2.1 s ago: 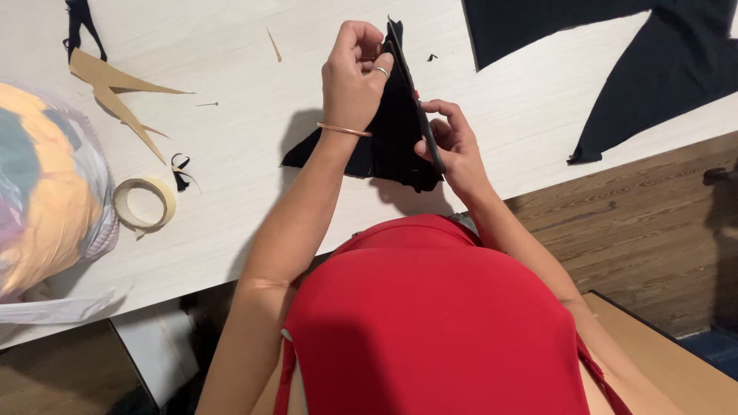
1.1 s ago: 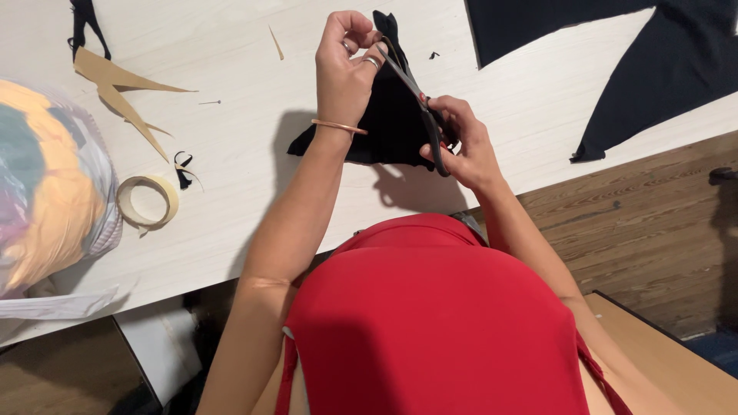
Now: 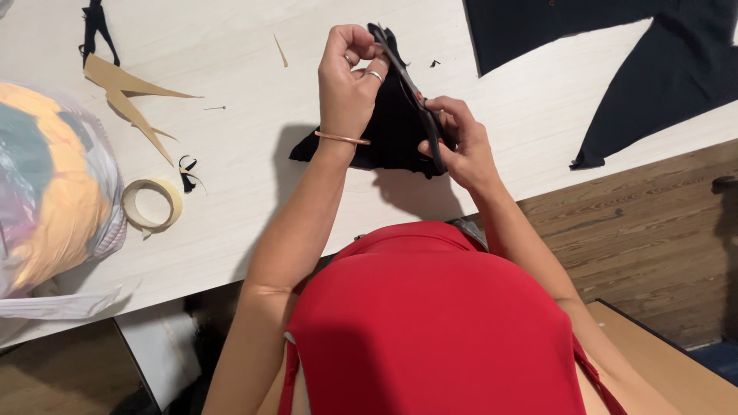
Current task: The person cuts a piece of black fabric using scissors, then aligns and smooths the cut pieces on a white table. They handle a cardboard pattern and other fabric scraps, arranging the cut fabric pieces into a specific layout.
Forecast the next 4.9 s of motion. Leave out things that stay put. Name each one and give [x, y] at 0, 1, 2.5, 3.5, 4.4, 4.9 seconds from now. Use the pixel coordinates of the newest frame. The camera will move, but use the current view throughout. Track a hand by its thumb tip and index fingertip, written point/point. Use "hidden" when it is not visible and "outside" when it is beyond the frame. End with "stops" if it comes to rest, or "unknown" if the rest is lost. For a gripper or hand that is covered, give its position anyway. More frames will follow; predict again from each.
scissors with black and red handles: [421, 104] [449, 54] [410, 126] [434, 128] [450, 126] [422, 119]
triangular black fabric piece pinned to cardboard pattern: [389, 124] [346, 124] [354, 140] [361, 139] [354, 137] [352, 141]
left hand: [380, 61]/[369, 46] [323, 97]/[305, 78] [339, 60]/[344, 45] [360, 94]/[359, 68] [353, 82]/[350, 53] [362, 100]/[355, 88]
right hand: [422, 143]/[428, 107] [426, 96]/[443, 62] [408, 163]/[412, 129] [443, 166]/[438, 134] [448, 165]/[463, 121] [426, 165]/[427, 108]

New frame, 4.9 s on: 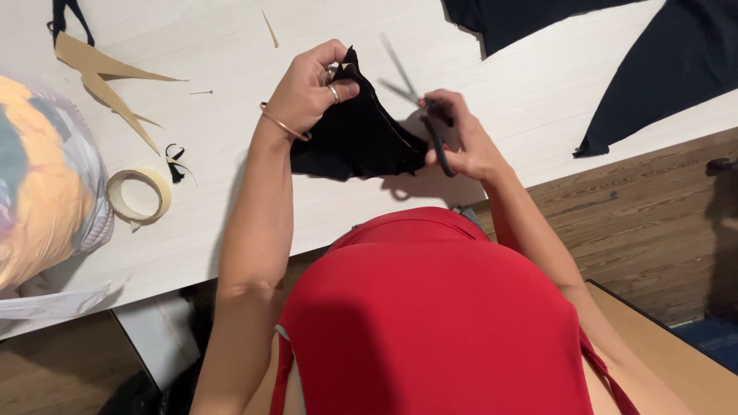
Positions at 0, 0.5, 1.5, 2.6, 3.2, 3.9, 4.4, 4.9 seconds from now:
scissors with black and red handles: [423, 110] [426, 125] [435, 113] [439, 105] [447, 91] [385, 129] [481, 142] [471, 154]
triangular black fabric piece pinned to cardboard pattern: [349, 133] [357, 117] [393, 115] [404, 128] [407, 129] [346, 200] [360, 153] [362, 159]
left hand: [360, 89]/[352, 76] [369, 81]/[360, 70] [374, 67]/[376, 65] [382, 79]/[386, 67] [392, 81]/[396, 76] [303, 145]/[297, 143] [338, 81]/[332, 74] [319, 183]/[323, 168]
right hand: [428, 159]/[429, 97] [432, 169]/[433, 111] [433, 157]/[441, 103] [453, 142]/[447, 97] [445, 134]/[459, 89] [428, 189]/[373, 153] [469, 186]/[482, 153] [474, 201]/[478, 159]

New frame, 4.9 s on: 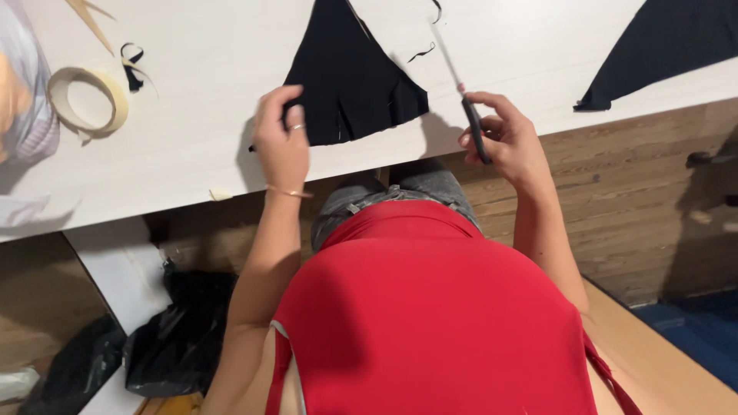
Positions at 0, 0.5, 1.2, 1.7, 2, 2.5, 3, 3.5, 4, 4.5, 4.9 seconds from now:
scissors with black and red handles: [464, 95] [492, 50] [504, 55] stops
triangular black fabric piece pinned to cardboard pattern: [344, 83] [356, 85] [349, 80] [358, 76] [363, 72] [360, 69] [360, 75] [359, 72] [360, 63] [359, 77] [376, 78]
left hand: [294, 107]/[299, 88] [300, 140]/[289, 113] [413, 131]/[413, 102] [417, 103]/[406, 105] [396, 92]/[390, 96] [405, 92]/[396, 97] [422, 109]/[437, 79] [424, 92]/[459, 71] [439, 83]/[455, 77] [423, 119]/[430, 74] [330, 112]/[333, 87]
right hand: [461, 144]/[471, 98] [493, 79]/[489, 68] [463, 94]/[423, 57] [453, 76]/[437, 81] [473, 75]/[456, 76] [429, 145]/[437, 111] [439, 131]/[443, 102] [456, 127]/[447, 96] [451, 111]/[449, 104] [449, 89]/[448, 99] [448, 90]/[451, 96]

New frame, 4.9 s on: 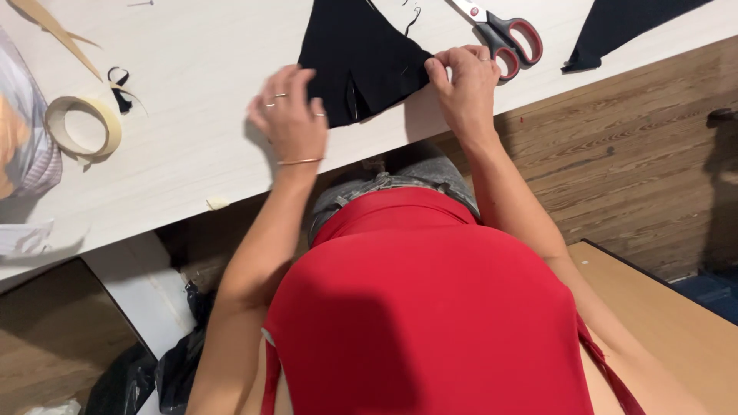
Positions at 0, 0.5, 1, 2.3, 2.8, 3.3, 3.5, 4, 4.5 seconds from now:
triangular black fabric piece pinned to cardboard pattern: [355, 63] [347, 69] [354, 65] [340, 70] [341, 73] [340, 72] [340, 70] [344, 67] [340, 53]
left hand: [313, 103]/[312, 76] [292, 115]/[281, 115] [297, 116]/[288, 103] [285, 134]/[278, 125] [284, 138]/[283, 139] [282, 134]/[277, 140] [267, 131]/[265, 139] [288, 144]/[280, 132] [297, 133]/[285, 129]
right hand: [429, 64]/[433, 70] [420, 72]/[429, 76] [430, 61]/[439, 68] [377, 97]/[359, 78] [382, 97]/[374, 72] [400, 84]/[378, 77] [400, 84]/[378, 77] [386, 53]/[391, 13] [348, 116]/[335, 85]

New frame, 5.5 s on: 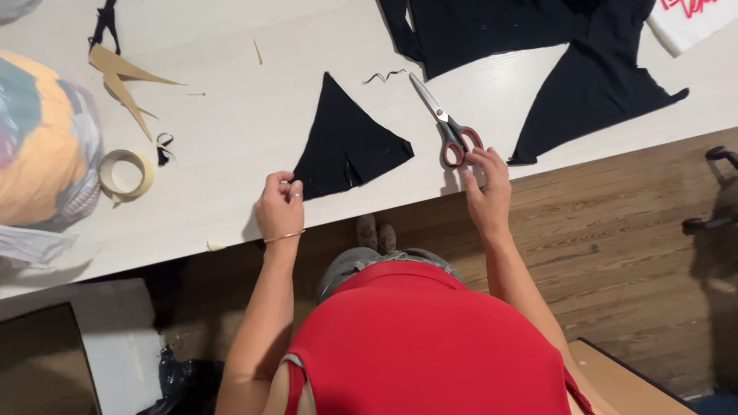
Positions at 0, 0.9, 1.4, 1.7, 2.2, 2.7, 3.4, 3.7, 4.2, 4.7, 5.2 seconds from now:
scissors with black and red handles: [444, 120] [471, 165] [431, 216] [396, 211] [373, 209] [370, 202] [364, 196] [356, 187] [351, 179] [348, 175] [379, 214]
triangular black fabric piece pinned to cardboard pattern: [344, 141] [344, 150] [348, 157] [348, 154] [350, 151] [347, 149] [342, 149] [341, 149] [340, 147] [338, 146] [344, 143]
left hand: [297, 184]/[290, 179] [340, 208]/[341, 203] [337, 197]/[343, 187] [329, 170]/[342, 166] [323, 166]/[338, 144] [314, 168]/[326, 149] [308, 166]/[320, 149] [306, 166]/[318, 147] [306, 164]/[314, 142] [304, 162]/[312, 141] [329, 166]/[332, 157]
right hand: [464, 172]/[467, 154] [471, 199]/[474, 166] [450, 241]/[440, 220] [407, 236]/[402, 217] [380, 236]/[377, 212] [375, 229]/[376, 206] [365, 222]/[368, 199] [356, 209]/[363, 190] [348, 199]/[357, 185] [343, 196]/[352, 179] [393, 243]/[389, 220]

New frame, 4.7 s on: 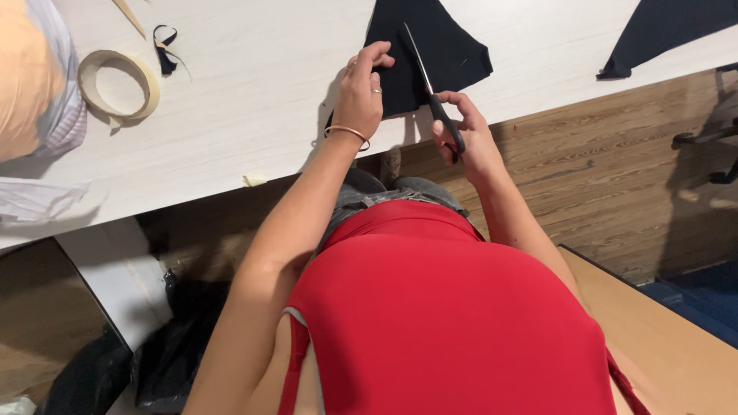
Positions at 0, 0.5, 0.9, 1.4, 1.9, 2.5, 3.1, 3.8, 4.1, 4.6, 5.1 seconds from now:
scissors with black and red handles: [432, 96] [480, 149] [441, 145] [439, 143] [435, 126] [434, 117] [433, 108] [431, 109] [430, 104] [445, 157] [439, 143]
triangular black fabric piece pinned to cardboard pattern: [415, 55] [417, 50] [419, 43] [414, 51] [413, 48] [412, 48] [416, 51] [417, 55] [417, 58] [428, 64] [428, 63]
left hand: [371, 77]/[386, 47] [397, 82]/[405, 70] [394, 87]/[420, 67] [416, 139]/[422, 106] [415, 138]/[419, 102] [417, 138]/[423, 102] [418, 139]/[424, 105] [417, 141]/[426, 108] [410, 141]/[425, 113] [416, 146]/[421, 116] [418, 154]/[425, 118]
right hand: [431, 124]/[436, 102] [502, 184]/[486, 155] [446, 182]/[445, 153] [443, 180]/[446, 150] [433, 158]/[438, 130] [429, 148]/[436, 121] [426, 139]/[434, 112] [421, 138]/[434, 112] [421, 136]/[432, 110] [449, 187]/[446, 162] [434, 171]/[439, 148]

